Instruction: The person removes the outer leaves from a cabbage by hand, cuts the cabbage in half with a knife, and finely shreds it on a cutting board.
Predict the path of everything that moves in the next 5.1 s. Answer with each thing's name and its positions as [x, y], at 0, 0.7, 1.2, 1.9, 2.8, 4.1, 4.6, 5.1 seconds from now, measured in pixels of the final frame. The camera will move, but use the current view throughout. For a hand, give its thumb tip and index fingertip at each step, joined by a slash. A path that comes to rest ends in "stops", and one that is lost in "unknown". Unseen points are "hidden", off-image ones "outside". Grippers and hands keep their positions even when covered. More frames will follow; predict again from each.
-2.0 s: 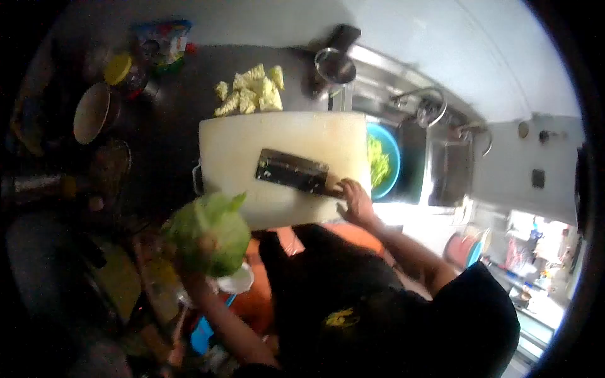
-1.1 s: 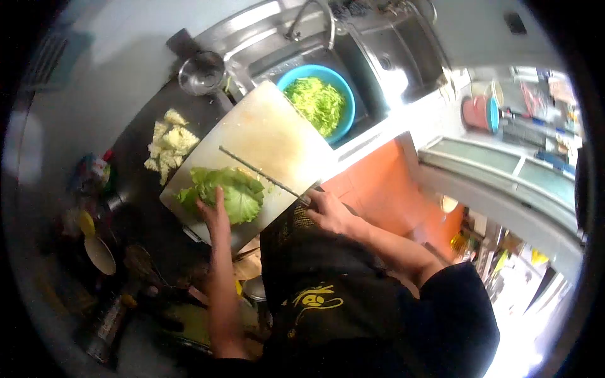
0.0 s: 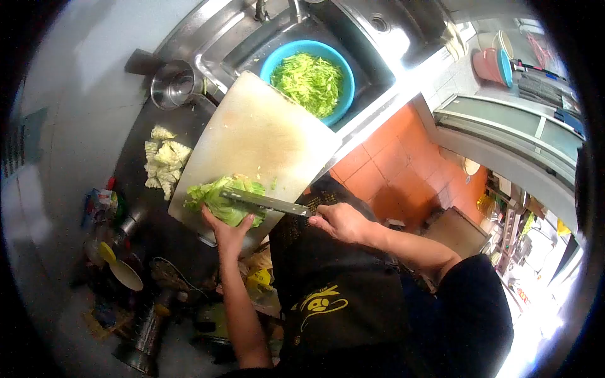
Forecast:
cleaver with wooden handle: [265, 201] [246, 187] [233, 174] [269, 108] [265, 111] stops
green cabbage: [232, 200] [234, 198] [229, 218] [231, 245] [227, 250] [198, 215] [215, 215] [215, 216]
large outer cabbage leaf: hidden hidden [202, 205] [202, 205] [202, 205] [269, 156] [256, 154] [256, 156]
cabbage stem-end slice: hidden hidden [249, 151] [249, 151] [201, 148] [156, 167] stops
left hand: [249, 217]/[203, 204] [251, 211]/[205, 196] [241, 244]/[202, 224] [216, 268]/[215, 253] [211, 278]/[206, 263] [203, 230]/[171, 227] [250, 233]/[231, 221] [231, 228]/[201, 228]
right hand: [310, 221]/[323, 222] [284, 201]/[303, 210] [265, 185]/[276, 193] [301, 143]/[309, 135] [187, 158]/[194, 156] [297, 159]/[289, 146] [281, 206]/[273, 195] [318, 155]/[318, 136]

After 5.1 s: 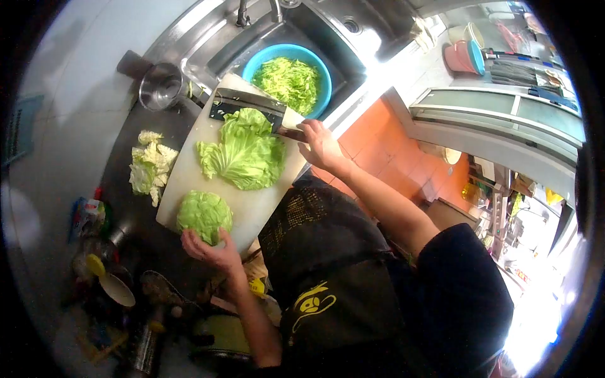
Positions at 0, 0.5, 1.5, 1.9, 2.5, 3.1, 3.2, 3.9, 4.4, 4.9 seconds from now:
cleaver with wooden handle: [251, 105] [251, 105] [251, 105] [251, 105] [251, 105] [251, 105] [251, 105] [251, 105] [251, 105] [245, 137]
green cabbage: [204, 216] [200, 221] [200, 221] [200, 221] [200, 221] [194, 215] [184, 224] [228, 197] [232, 192] [230, 191]
large outer cabbage leaf: [243, 151] [246, 150] [145, 236] [134, 219] stops
cabbage stem-end slice: [143, 172] [143, 172] [143, 172] [146, 168] [124, 207] [134, 206] stops
left hand: [223, 225]/[192, 225] [239, 171]/[235, 160] [136, 249]/[141, 235] [135, 250]/[141, 241] [175, 244]/[169, 241] [208, 228]/[170, 213] [190, 240]/[163, 225] [207, 220]/[205, 204] [230, 213]/[214, 200] [227, 209]/[214, 201]
right hand: [302, 145]/[301, 128] [310, 152]/[309, 136] [230, 172]/[227, 162] [146, 177]/[149, 152] [134, 232]/[123, 226] [312, 142]/[313, 133] [299, 150]/[300, 138] [245, 156]/[225, 168] [294, 149]/[292, 132] [304, 180]/[307, 171]

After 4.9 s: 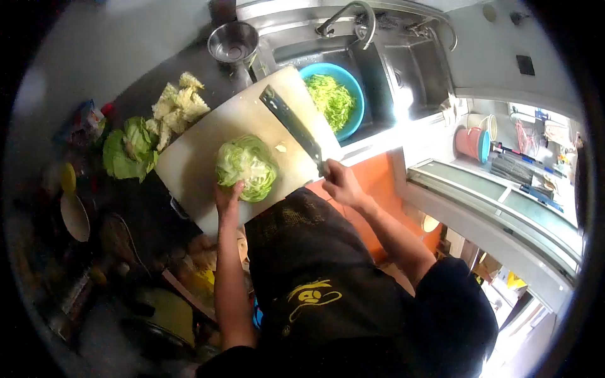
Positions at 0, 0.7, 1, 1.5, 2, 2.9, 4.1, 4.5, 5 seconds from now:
cleaver with wooden handle: [291, 125] [259, 175] [261, 174] [261, 175] [260, 170] [252, 162] [259, 187] [240, 183] [246, 176]
green cabbage: [247, 167] [255, 166] [256, 164] [255, 164] [257, 163] [277, 129] stops
smaller cabbage half: hidden hidden hidden hidden hidden [226, 191] [214, 180] [216, 178] [211, 182]
left hand: [239, 182]/[226, 170] [248, 181]/[228, 161] [248, 178]/[231, 156] [246, 174]/[229, 157] [249, 177]/[232, 161] [213, 203]/[203, 185] [213, 186]/[212, 185] [208, 186]/[212, 187] [201, 187]/[207, 183]
right hand: [325, 184]/[329, 178] [302, 204]/[308, 211] [303, 204]/[309, 210] [301, 203]/[310, 210] [297, 197]/[302, 203] [281, 184]/[292, 192] [295, 206]/[302, 234] [270, 199]/[282, 222] [283, 193]/[293, 220]

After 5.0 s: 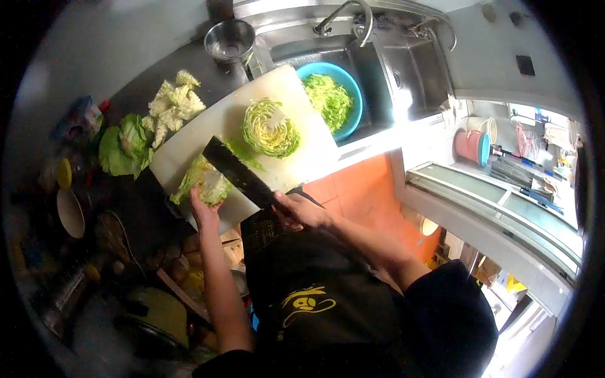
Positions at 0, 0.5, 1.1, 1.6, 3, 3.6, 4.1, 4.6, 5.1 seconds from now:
cleaver with wooden handle: [239, 174] [238, 196] [231, 183] [249, 157] [354, 128] [365, 123] [374, 124] [363, 117] [328, 122]
smaller cabbage half: [205, 180] [211, 166] [212, 165] [216, 170] stops
left hand: [194, 185]/[201, 182] [194, 189]/[195, 184] [203, 185]/[205, 185] [207, 203]/[189, 202] [277, 66]/[264, 61] [268, 63]/[263, 56] [312, 56]/[316, 51] [265, 137]/[257, 132] [268, 132]/[247, 129]
right hand: [277, 192]/[287, 220] [280, 219]/[294, 220] [262, 198]/[277, 206] [292, 185]/[289, 203] [376, 170]/[368, 191] [384, 161]/[377, 179] [388, 161]/[381, 176] [382, 152]/[375, 175] [365, 155]/[360, 178]

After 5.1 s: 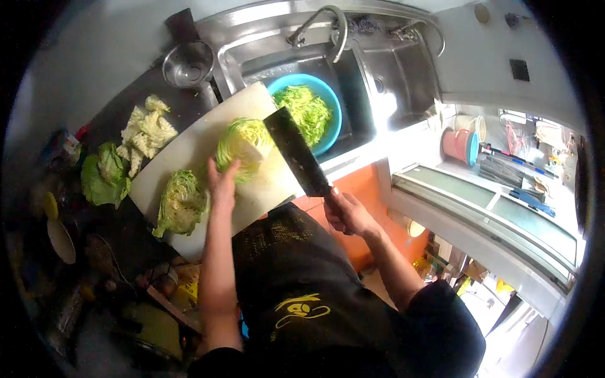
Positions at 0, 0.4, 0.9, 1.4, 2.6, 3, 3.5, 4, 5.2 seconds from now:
cleaver with wooden handle: [296, 152] [289, 170] [278, 169] [261, 169] [254, 180] [287, 174] [311, 160] [322, 157] [310, 155]
green cabbage: [244, 147] [240, 149] [242, 148] [232, 154] [221, 157] [212, 156] [238, 130] [227, 137] [227, 137]
left hand: [238, 160]/[218, 155] [227, 152]/[213, 145] [225, 150]/[211, 143] [218, 161]/[221, 156] [210, 168]/[200, 166] [208, 163]/[183, 158] [245, 141]/[229, 115] [272, 164]/[267, 151] [257, 191]/[249, 182]
right hand: [336, 187]/[331, 210] [328, 200]/[327, 227] [311, 195]/[313, 221] [293, 187]/[293, 215] [286, 204]/[290, 213] [320, 202]/[323, 212] [334, 198]/[331, 209] [342, 195]/[341, 212] [332, 192]/[333, 211]

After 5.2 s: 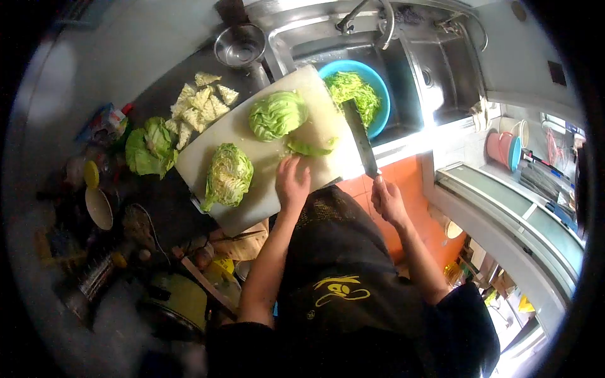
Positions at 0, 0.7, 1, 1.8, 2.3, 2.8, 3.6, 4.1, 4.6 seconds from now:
cleaver with wooden handle: [359, 137] [354, 138] [356, 135] [319, 135] [285, 123] [278, 110] [358, 136] [358, 144] [351, 154]
green cabbage: [278, 115] [278, 115] [278, 115] [284, 116] [284, 114] [286, 113] [286, 116] [288, 118] [273, 129]
smaller cabbage half: [228, 176] [207, 181] [228, 176] [221, 183] stops
left hand: [305, 169]/[298, 159] [218, 194]/[189, 184] [237, 195]/[227, 176] [291, 140]/[269, 110] [279, 139]/[267, 116] [279, 139]/[268, 115] [267, 140]/[299, 113] [277, 134]/[302, 109] [282, 150]/[271, 113]
right hand: [379, 175]/[377, 194] [374, 175]/[374, 195] [376, 174]/[374, 194] [346, 176]/[342, 194] [314, 160]/[322, 177] [301, 140]/[309, 156] [375, 179]/[369, 196] [371, 185]/[360, 199] [364, 195]/[353, 206]

